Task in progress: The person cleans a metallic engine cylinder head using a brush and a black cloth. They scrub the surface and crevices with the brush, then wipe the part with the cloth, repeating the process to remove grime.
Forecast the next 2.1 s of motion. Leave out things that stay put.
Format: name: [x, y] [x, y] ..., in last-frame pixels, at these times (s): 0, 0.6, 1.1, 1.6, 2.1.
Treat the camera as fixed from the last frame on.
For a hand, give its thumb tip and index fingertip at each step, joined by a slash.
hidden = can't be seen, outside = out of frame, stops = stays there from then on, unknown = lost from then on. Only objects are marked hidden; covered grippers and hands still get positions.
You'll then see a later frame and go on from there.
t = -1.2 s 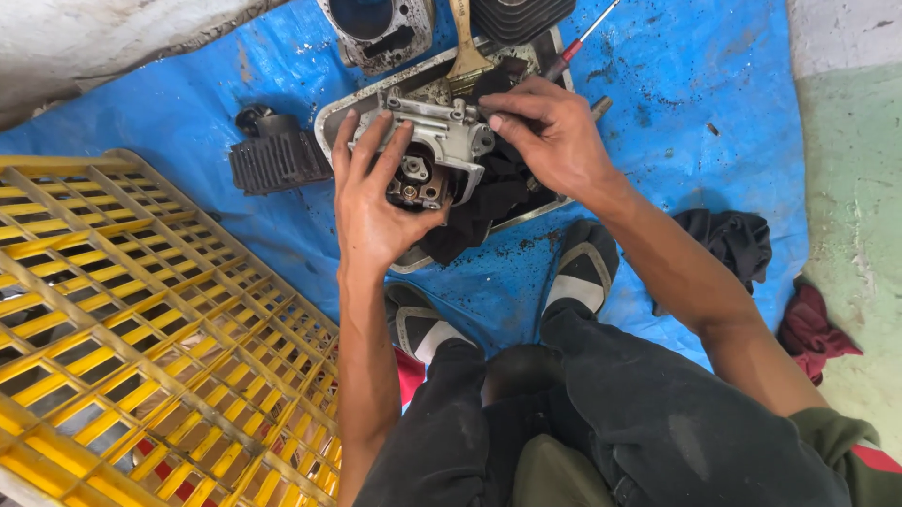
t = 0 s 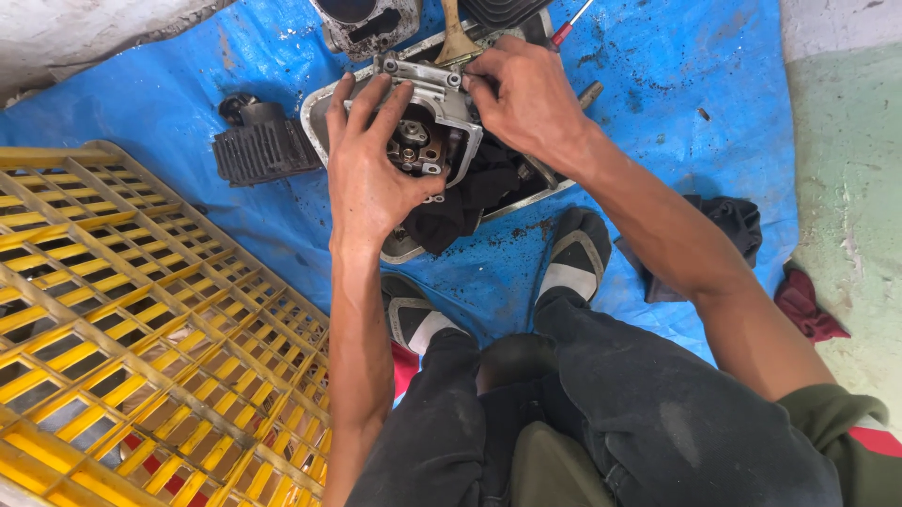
small dark scrubbing piece: [469, 79] [508, 56] [488, 81] stops
right hand: [472, 84]/[472, 71] [501, 62]/[501, 31] [478, 83]/[476, 54] [479, 85]/[478, 49] [479, 86]/[483, 52]

